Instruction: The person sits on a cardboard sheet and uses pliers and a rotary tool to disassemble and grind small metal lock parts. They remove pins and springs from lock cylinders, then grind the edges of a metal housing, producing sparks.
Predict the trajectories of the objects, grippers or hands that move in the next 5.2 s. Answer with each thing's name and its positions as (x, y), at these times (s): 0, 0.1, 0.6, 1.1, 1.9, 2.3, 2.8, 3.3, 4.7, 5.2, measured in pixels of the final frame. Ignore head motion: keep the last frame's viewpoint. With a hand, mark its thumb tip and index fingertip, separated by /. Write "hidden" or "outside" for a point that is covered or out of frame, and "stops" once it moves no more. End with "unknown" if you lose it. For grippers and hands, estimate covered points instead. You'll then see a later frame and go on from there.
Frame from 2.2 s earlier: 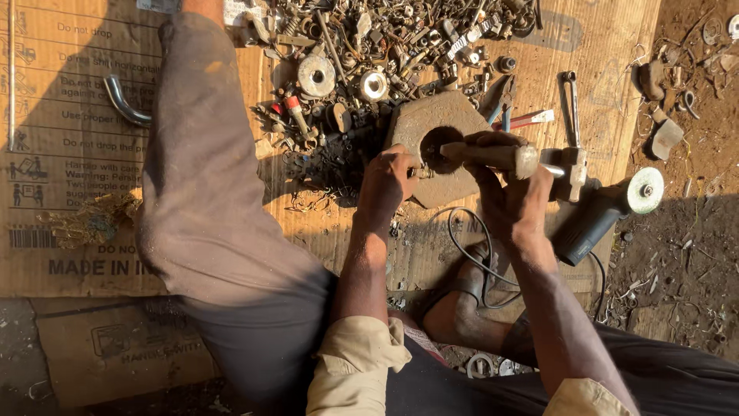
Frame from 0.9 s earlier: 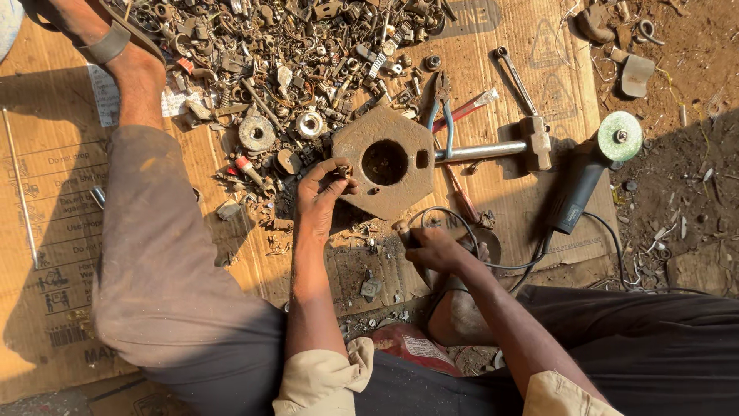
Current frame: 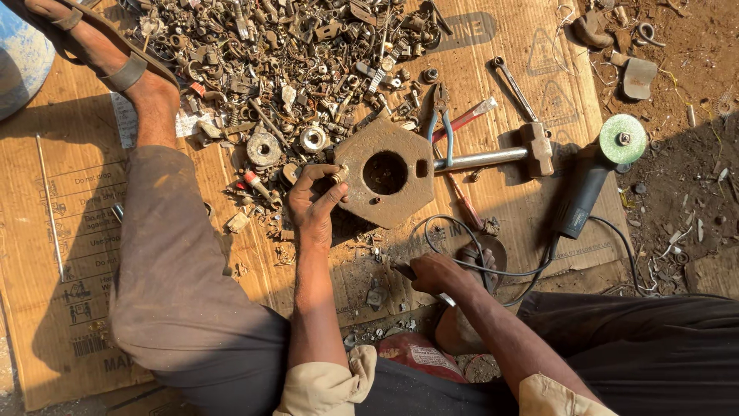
steel punch rod: (411, 274) (411, 275) (409, 272) (409, 287) (399, 281) (387, 279) (380, 281) (381, 282) (374, 280) (374, 277)
small cylindrical metal fitting: (339, 176) (341, 177) (366, 185) hidden hidden hidden hidden hidden hidden hidden
left hand: (344, 187)/(335, 173) (351, 186)/(343, 171) (370, 186)/(368, 174) (27, 111)/(22, 90) (328, 203)/(326, 187) (335, 194)/(333, 185) (348, 187)/(349, 180) (354, 186)/(353, 179) (368, 210)/(365, 210) (370, 207)/(367, 207)
right hand: (419, 283)/(421, 281) (420, 285)/(421, 283) (417, 282)/(418, 280) (410, 291)/(412, 284) (401, 293)/(399, 280) (383, 291)/(380, 266) (379, 292)/(377, 267) (385, 295)/(384, 270) (378, 293)/(374, 268) (377, 291)/(373, 266)

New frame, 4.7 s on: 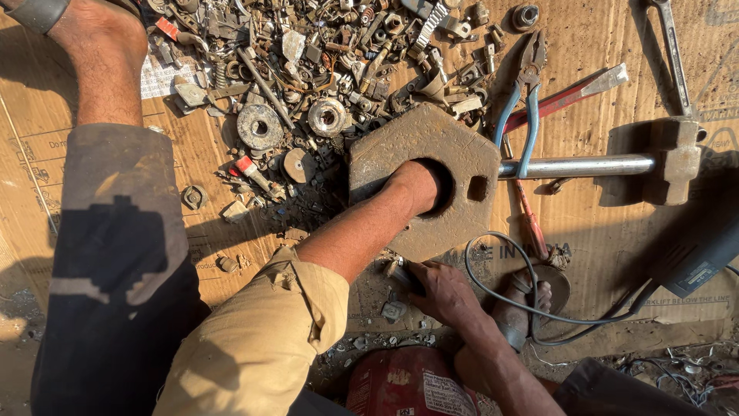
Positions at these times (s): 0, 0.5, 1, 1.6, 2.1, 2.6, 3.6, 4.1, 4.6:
small dark metal pin piece: (555, 185) (555, 185) (555, 185) (551, 191) (589, 210) hidden hidden hidden hidden
left hand: (419, 201)/(416, 197) (423, 196)/(419, 193) (416, 191)/(411, 188) (450, 269)/(442, 249) (364, 301)/(366, 296) (468, 363)/(465, 347) (402, 298)/(416, 277) outside (416, 185)/(426, 179)
right hand: (412, 299)/(414, 266) (412, 299)/(413, 265) (414, 290)/(416, 266) (544, 203)/(564, 181) (602, 229)/(584, 227) (460, 346)/(468, 324) (460, 319)/(457, 293) (444, 332)/(439, 297) (454, 336)/(451, 303)

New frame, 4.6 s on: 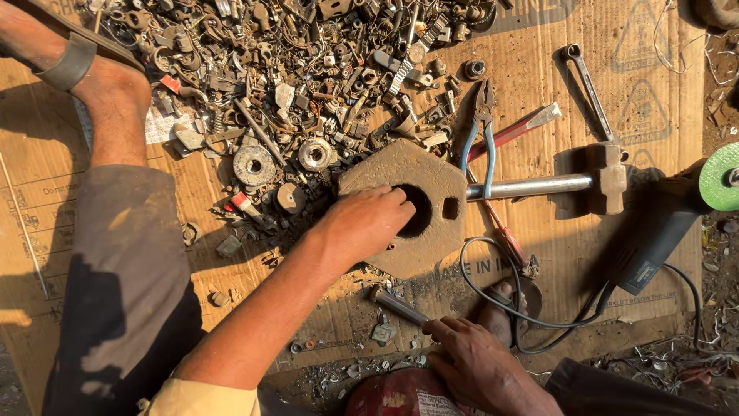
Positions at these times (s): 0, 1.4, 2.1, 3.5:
cone-shaped metal housing: (406, 126) (406, 126) (410, 132) (300, 307)
left hand: (385, 224)/(393, 219) (332, 275)/(333, 263) (406, 149)/(407, 137) (315, 347)/(315, 329)
right hand: (431, 357)/(426, 328) (419, 371)/(403, 330) (427, 344)/(430, 299) (446, 301)/(453, 284)

